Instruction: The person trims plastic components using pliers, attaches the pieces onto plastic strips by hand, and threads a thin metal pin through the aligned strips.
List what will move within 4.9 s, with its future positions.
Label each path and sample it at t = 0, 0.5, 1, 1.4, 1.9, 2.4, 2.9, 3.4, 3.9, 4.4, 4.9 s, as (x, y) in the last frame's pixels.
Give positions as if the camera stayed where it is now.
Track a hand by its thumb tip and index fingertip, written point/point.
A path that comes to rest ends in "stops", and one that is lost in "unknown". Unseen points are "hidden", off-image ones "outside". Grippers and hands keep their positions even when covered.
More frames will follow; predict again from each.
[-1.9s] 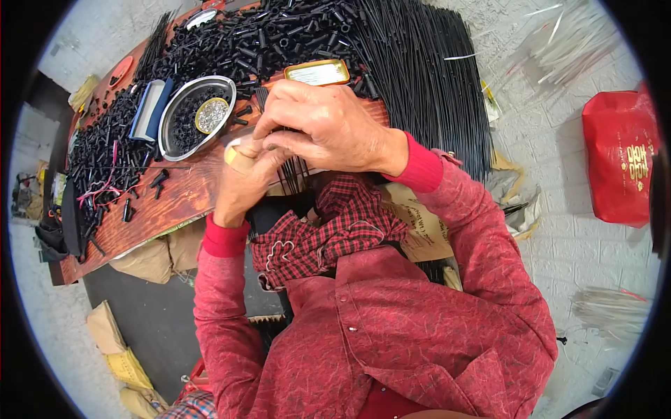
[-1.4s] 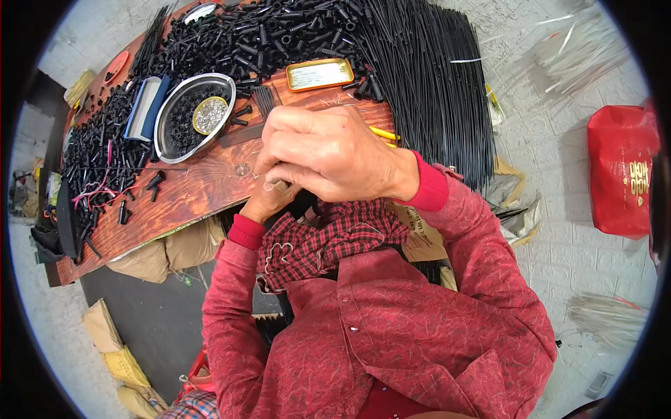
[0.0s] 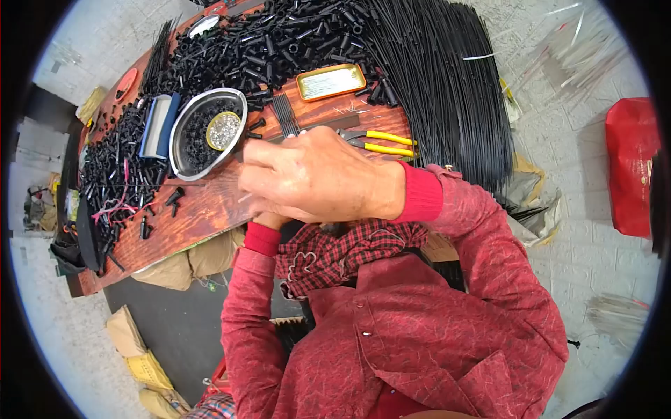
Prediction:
bundle of black plastic strips: (295, 130) (289, 136) (289, 172) (291, 177) (296, 174) (295, 130) (297, 141) (298, 135) (299, 147) (304, 191) (304, 190)
long thin metal pin: hidden (244, 219) (252, 192) (260, 169) (273, 152) (259, 186) (264, 207) (259, 222) (266, 249) (271, 240) (288, 247)
left hand: (311, 174)/(305, 145) (310, 182)/(306, 153) (321, 197)/(312, 157) (322, 194)/(308, 148) (323, 195)/(314, 145) (322, 187)/(316, 154) (325, 183)/(318, 156) (323, 181)/(320, 146) (313, 181)/(313, 150) (320, 191)/(308, 148) (319, 192)/(305, 148)
right hand: (262, 211)/(264, 185) (261, 215)/(269, 196) (291, 187)/(265, 145) (301, 149)/(294, 140) (339, 206)/(301, 145) (291, 212)/(287, 182) (293, 215)/(290, 195) (293, 214)/(294, 200) (298, 221)/(292, 211) (321, 187)/(303, 177) (294, 117)/(284, 111)

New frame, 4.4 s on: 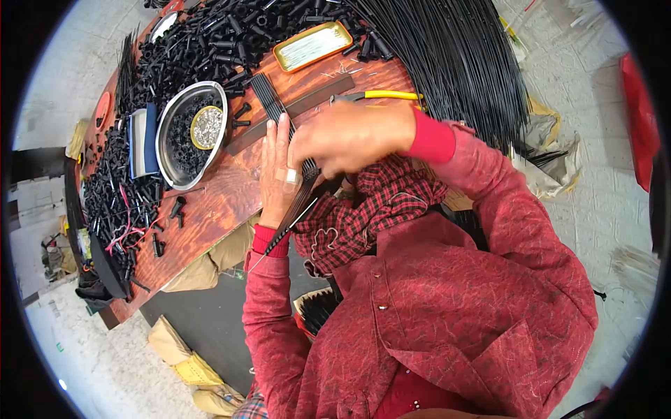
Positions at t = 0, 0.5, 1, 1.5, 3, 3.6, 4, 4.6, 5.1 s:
long thin metal pin: (283, 234) (303, 237) (323, 272) (307, 246) hidden hidden (293, 204) (298, 212) (302, 219)
right hand: (324, 168)/(302, 162) (279, 94)/(265, 90) (274, 98)/(252, 104) (275, 96)/(252, 101) (302, 53)/(303, 50) (296, 49)/(293, 47) (278, 61)/(271, 62) (270, 66)/(264, 66) (268, 66)/(264, 64)

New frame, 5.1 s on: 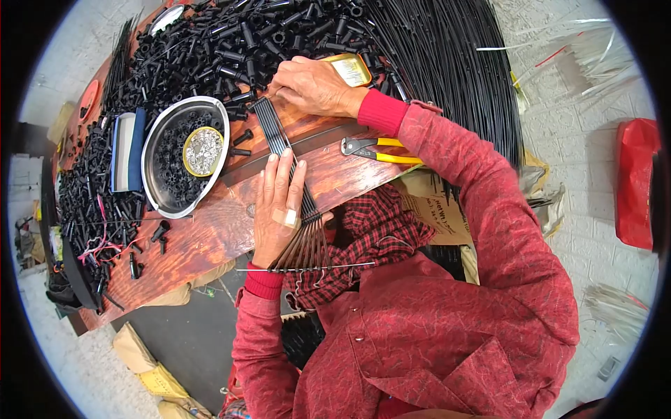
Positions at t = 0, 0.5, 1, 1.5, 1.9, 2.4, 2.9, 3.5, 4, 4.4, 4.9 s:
bundle of black plastic strips: (309, 209) (309, 209) (309, 210) (310, 210) (311, 210) (311, 211) (315, 207) (318, 209) (297, 159) (284, 146) (301, 152)
long thin metal pin: (306, 269) (304, 268) (307, 273) (304, 275) (301, 277) (297, 279) (259, 274) (271, 227) (232, 218) (226, 217) (239, 245)
right hand: (281, 93)/(277, 91) (276, 95)/(273, 91) (275, 95)/(271, 93) (277, 95)/(270, 93) (285, 90)/(277, 85) (276, 100)/(270, 95) (277, 103)/(273, 93) (341, 217)/(314, 212) (300, 238)/(287, 213) (271, 231)/(260, 205) (305, 243)/(311, 218)

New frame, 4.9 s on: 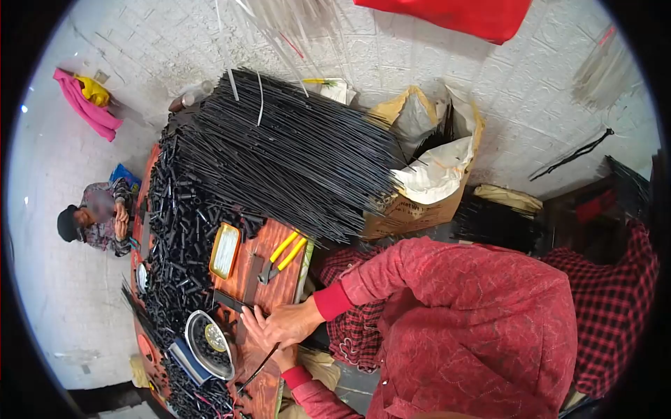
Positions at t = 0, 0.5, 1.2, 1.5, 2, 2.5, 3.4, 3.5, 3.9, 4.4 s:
bundle of black plastic strips: (241, 307) (251, 313) (254, 314) (253, 313) (267, 318) (284, 332) (282, 332) (284, 331) (282, 330) (289, 331)
long thin metal pin: (258, 370) (260, 372) (263, 371) (267, 373) (280, 367) (292, 360) (319, 369) (321, 367) (304, 364) (305, 368)
left hand: (284, 323)/(266, 312) (282, 320)/(258, 308) (289, 322)/(261, 311) (281, 320)/(260, 308) (281, 320)/(260, 309) (303, 331)/(273, 323) (309, 335)/(281, 323) stops
right hand: (280, 348)/(274, 333) (286, 348)/(280, 343) (291, 349)/(285, 341) (288, 347)/(283, 342) (295, 344)/(287, 343) (307, 355)/(293, 354) (313, 357)/(301, 358) stops

